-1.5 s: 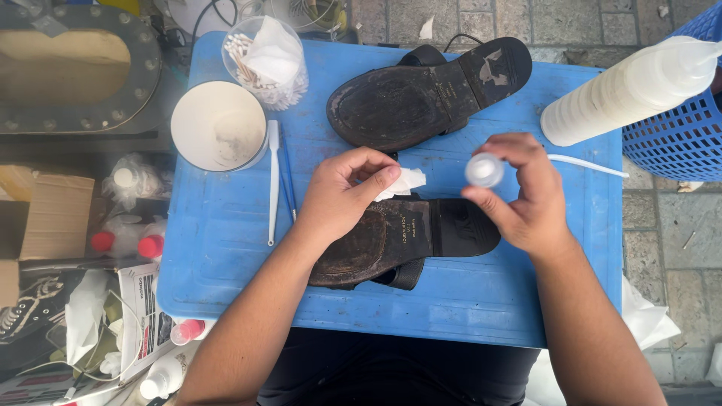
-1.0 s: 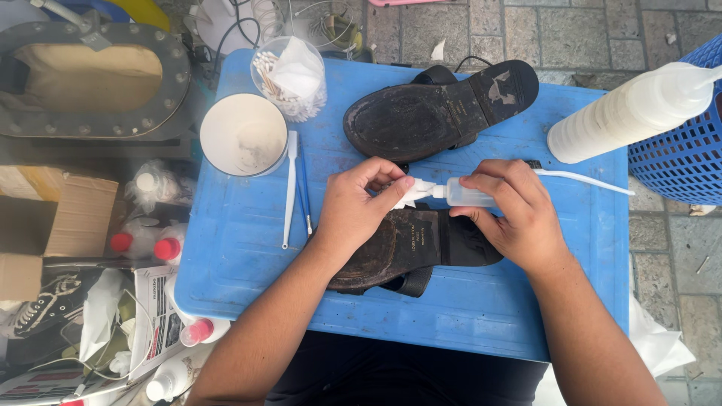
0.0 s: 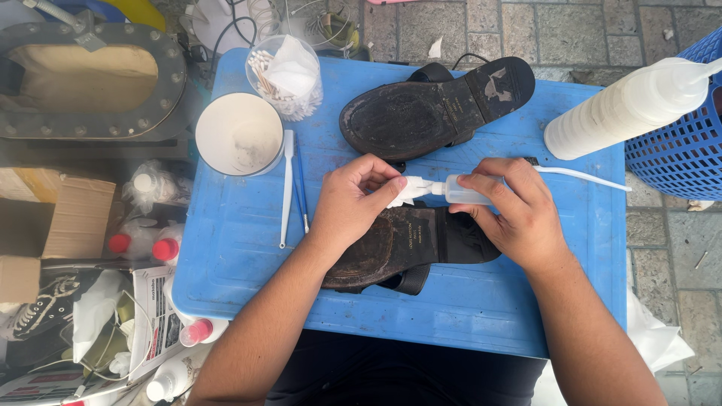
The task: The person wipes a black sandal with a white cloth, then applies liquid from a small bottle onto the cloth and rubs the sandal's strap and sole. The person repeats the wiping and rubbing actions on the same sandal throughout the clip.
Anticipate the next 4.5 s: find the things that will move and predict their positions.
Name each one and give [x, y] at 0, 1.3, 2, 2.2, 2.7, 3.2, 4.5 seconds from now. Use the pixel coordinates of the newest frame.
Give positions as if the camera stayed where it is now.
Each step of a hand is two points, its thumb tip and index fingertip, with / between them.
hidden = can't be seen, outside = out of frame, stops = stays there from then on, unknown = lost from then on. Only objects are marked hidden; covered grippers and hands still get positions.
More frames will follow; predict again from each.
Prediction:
small clear dropper bottle: [461, 189] [457, 192] [460, 189] [459, 186] [455, 192] [496, 158] [481, 154]
small white cloth: [410, 189] [408, 186] [406, 186] [410, 189] [408, 187] [404, 184] [428, 202]
right hand: [448, 209]/[463, 178] [447, 214]/[459, 182] [448, 208]/[463, 179] [445, 207]/[462, 176] [439, 214]/[458, 181] [480, 169]/[516, 131] [434, 200]/[443, 188]

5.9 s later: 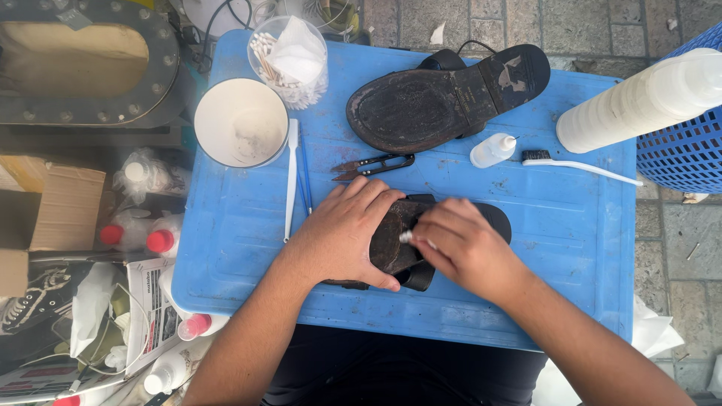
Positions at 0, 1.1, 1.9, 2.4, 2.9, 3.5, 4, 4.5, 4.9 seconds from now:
small white cloth: [408, 237] [423, 242] [420, 245] [421, 245] [422, 238] [438, 223] [449, 250] [482, 226] [482, 227]
black sandal: [399, 237] [403, 236] [403, 237] [406, 237] [405, 238] [407, 239] [408, 238] [415, 236] [416, 236]
left hand: [394, 295]/[394, 198] [397, 296]/[397, 197] [396, 295]/[396, 198] [397, 295]/[400, 198] [395, 298]/[400, 198] [397, 298]/[399, 199] [403, 299]/[400, 199] [430, 290]/[431, 242] [426, 265]/[423, 241]
right hand: [416, 247]/[414, 235] [430, 253]/[431, 240] [427, 258]/[425, 243] [429, 256]/[429, 244] [431, 247]/[433, 238] [441, 229]/[444, 224] [453, 258]/[456, 251] [473, 229]/[474, 219] [471, 230]/[472, 222]

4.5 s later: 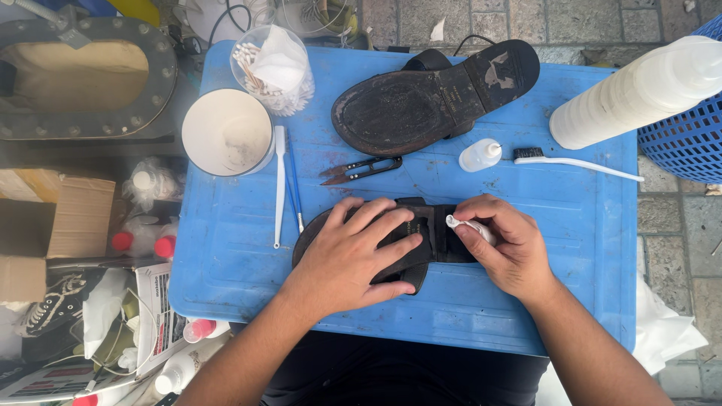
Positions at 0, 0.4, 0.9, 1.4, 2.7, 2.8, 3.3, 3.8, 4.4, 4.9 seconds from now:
left hand: [414, 292]/[416, 244] [411, 267]/[408, 243] [415, 245]/[412, 235] [415, 248]/[410, 239] [412, 255]/[408, 252] [410, 251]/[406, 251] [421, 250]/[412, 201] [421, 228]/[413, 208] [431, 226]/[408, 210] [433, 229]/[403, 211]

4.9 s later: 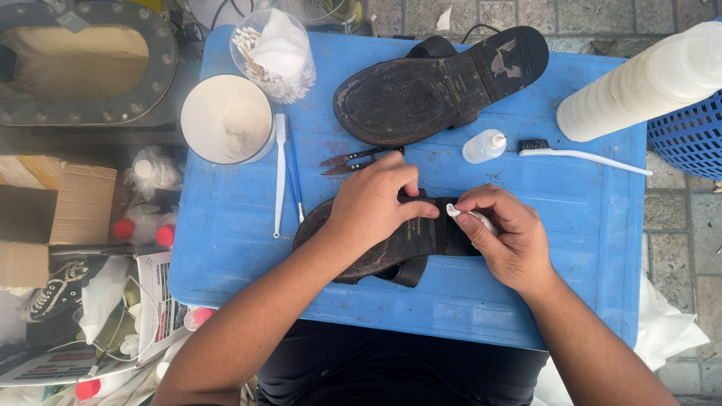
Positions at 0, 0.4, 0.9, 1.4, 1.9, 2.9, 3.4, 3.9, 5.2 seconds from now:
left hand: [435, 219]/[405, 201] [430, 220]/[405, 199] [421, 212]/[417, 194] [418, 215]/[413, 198] [416, 219]/[416, 198] [411, 214]/[417, 197] [418, 200]/[415, 192] [425, 211]/[408, 197] [434, 212]/[399, 196]
right hand: [461, 218]/[461, 211] [460, 215]/[461, 208] [462, 214]/[462, 207] [462, 215]/[462, 207] [462, 215]/[463, 209] [477, 209]/[475, 202] stops

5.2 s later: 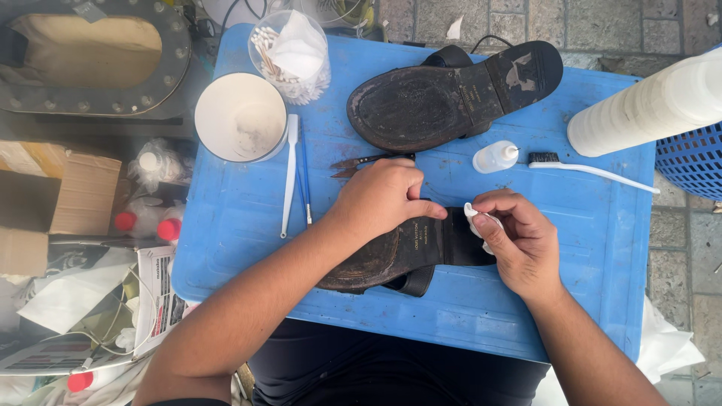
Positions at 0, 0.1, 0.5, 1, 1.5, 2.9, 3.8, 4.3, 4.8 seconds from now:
left hand: [439, 221]/[404, 203] [435, 225]/[405, 204] [439, 215]/[400, 204] [438, 206]/[400, 199] [439, 216]/[403, 204] [426, 208]/[410, 204] [421, 223]/[411, 202] [422, 237]/[410, 202] [423, 226]/[416, 198]

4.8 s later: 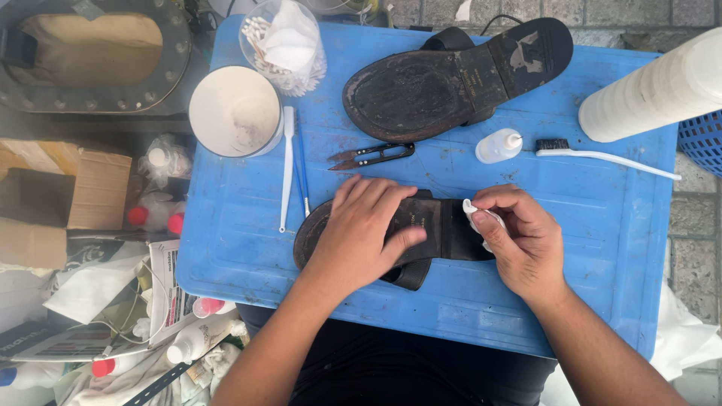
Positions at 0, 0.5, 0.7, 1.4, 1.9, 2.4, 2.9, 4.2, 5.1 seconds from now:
left hand: [418, 222]/[411, 192] [425, 204]/[406, 198] [412, 206]/[407, 191] [410, 296]/[412, 244] [428, 242]/[403, 188] [420, 220]/[392, 194] [417, 193]/[389, 187] [409, 260]/[403, 191] [401, 230]/[386, 180]

